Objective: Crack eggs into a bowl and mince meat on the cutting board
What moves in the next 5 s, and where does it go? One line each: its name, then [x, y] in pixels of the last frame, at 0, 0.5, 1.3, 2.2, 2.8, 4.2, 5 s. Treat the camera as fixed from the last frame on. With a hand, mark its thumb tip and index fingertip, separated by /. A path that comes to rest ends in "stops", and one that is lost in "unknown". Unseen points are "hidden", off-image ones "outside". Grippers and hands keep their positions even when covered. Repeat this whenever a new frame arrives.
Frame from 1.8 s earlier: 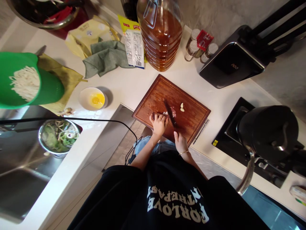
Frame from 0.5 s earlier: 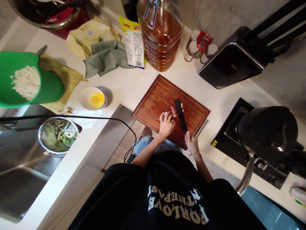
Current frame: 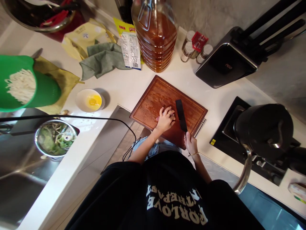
black cleaver: [181, 116] [182, 116] [170, 117] [169, 114] [169, 117] [169, 113] [169, 116]
piece of raw meat: [166, 114] [167, 109] [160, 116] stops
left hand: [175, 121]/[175, 120] [175, 113]/[175, 114] [163, 119]/[163, 117] stops
right hand: [188, 132]/[184, 139] [188, 133]/[185, 140] [178, 134]/[176, 137] [174, 130]/[172, 133] [176, 135]/[173, 139] [175, 128]/[173, 130] [175, 131]/[174, 133]

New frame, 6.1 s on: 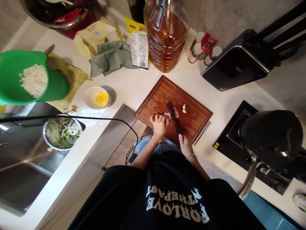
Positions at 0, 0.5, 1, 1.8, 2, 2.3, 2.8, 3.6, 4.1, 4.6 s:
right hand: [180, 135]/[178, 136] [177, 134]/[178, 136] [181, 131]/[179, 132] [179, 136]/[177, 137] [178, 137]/[177, 137] [178, 139]/[177, 141] [173, 134]/[175, 136] [182, 132]/[180, 134] [178, 134]/[178, 134] [184, 131]/[181, 132]

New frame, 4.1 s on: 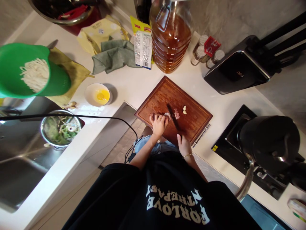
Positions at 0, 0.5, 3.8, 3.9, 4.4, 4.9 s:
black cleaver: [173, 118] [178, 116] [181, 114] [180, 115] [186, 116] [178, 116]
left hand: [167, 119]/[167, 119] [167, 120]/[166, 119] [167, 116]/[169, 112] [169, 115]/[170, 113] [172, 116]/[175, 115] [165, 119]/[166, 118]
right hand: [178, 135]/[178, 135] [184, 132]/[181, 133] [186, 132]/[182, 138] [186, 131]/[182, 137] [192, 129]/[185, 136] [183, 135]/[180, 138]

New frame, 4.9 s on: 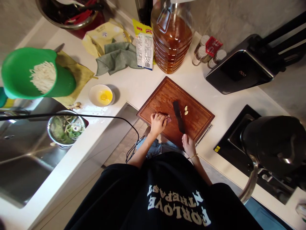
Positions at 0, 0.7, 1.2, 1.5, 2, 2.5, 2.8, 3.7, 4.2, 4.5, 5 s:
black cleaver: [179, 116] [172, 121] [172, 121] [170, 116] [179, 118] [171, 117] [171, 116] [173, 116] [168, 116] [171, 119] [178, 112]
right hand: [185, 135]/[181, 139] [177, 139]/[176, 141] [177, 138]/[177, 140] [175, 133]/[175, 135] [184, 136]/[182, 135] [176, 132]/[177, 135] [176, 131]/[177, 133] [178, 133]/[177, 133] [173, 131]/[175, 133] [175, 134]/[176, 136] [183, 127]/[180, 133]

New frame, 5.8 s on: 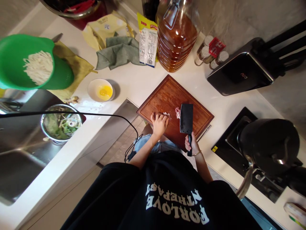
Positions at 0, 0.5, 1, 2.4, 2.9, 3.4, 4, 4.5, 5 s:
black cleaver: [186, 119] [176, 116] [169, 117] [171, 114] [175, 117] [170, 113] [173, 118] [170, 113] [182, 118]
right hand: [193, 131]/[188, 140] [182, 133]/[179, 138] [174, 134]/[174, 134] [175, 130]/[175, 131] [181, 133]/[179, 133] [175, 129]/[177, 131] [178, 134]/[178, 134] [174, 129]/[176, 131] [188, 134]/[183, 141]

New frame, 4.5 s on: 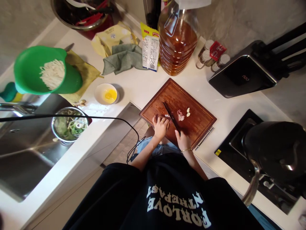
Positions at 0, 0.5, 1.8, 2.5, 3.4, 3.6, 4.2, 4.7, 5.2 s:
black cleaver: [171, 116] [183, 120] [177, 120] [175, 122] [179, 120] [179, 119] [171, 121] [174, 116] [174, 119]
piece of raw meat: [164, 118] [165, 118] [165, 119] [165, 118] [165, 117] [166, 119] [156, 118] [159, 118] [161, 117]
left hand: [169, 122]/[170, 122] [169, 122]/[170, 121] [169, 122]/[170, 122] [169, 123]/[169, 121] [165, 116]/[167, 118] [170, 119]/[169, 121] [155, 116]/[154, 117] [163, 119]/[160, 117] [166, 121]/[167, 119]
right hand: [176, 131]/[178, 133] [189, 136]/[185, 143] [181, 135]/[179, 136] [180, 139]/[178, 138] [183, 138]/[180, 140] [183, 137]/[180, 140] [178, 136]/[176, 138] [180, 132]/[178, 135] [180, 135]/[178, 135]

